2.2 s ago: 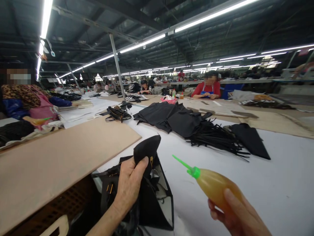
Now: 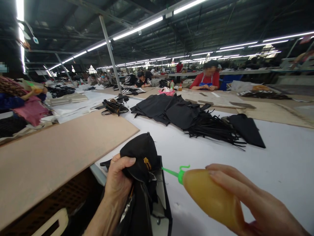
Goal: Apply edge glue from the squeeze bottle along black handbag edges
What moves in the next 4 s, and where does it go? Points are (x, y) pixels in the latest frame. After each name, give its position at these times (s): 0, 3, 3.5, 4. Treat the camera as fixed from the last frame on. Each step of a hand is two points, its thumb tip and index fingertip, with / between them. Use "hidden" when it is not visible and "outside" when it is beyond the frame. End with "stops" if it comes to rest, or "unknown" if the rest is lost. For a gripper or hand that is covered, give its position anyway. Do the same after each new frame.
black handbag: (142, 190) (134, 206) (135, 206) (136, 207)
glue squeeze bottle with green nozzle: (210, 195) hidden outside outside
left hand: (134, 160)/(136, 153) (141, 166)/(139, 166) (144, 166)/(141, 167) (146, 168)/(143, 168)

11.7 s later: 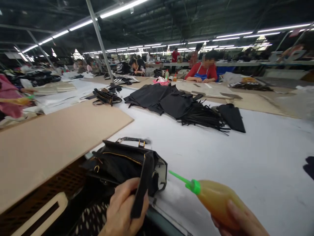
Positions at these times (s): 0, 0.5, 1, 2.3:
black handbag: (125, 170) (126, 187) (124, 191) (123, 195)
glue squeeze bottle with green nozzle: hidden (211, 219) (201, 212) (199, 221)
left hand: (140, 191)/(144, 197) (132, 230)/(131, 219) outside outside

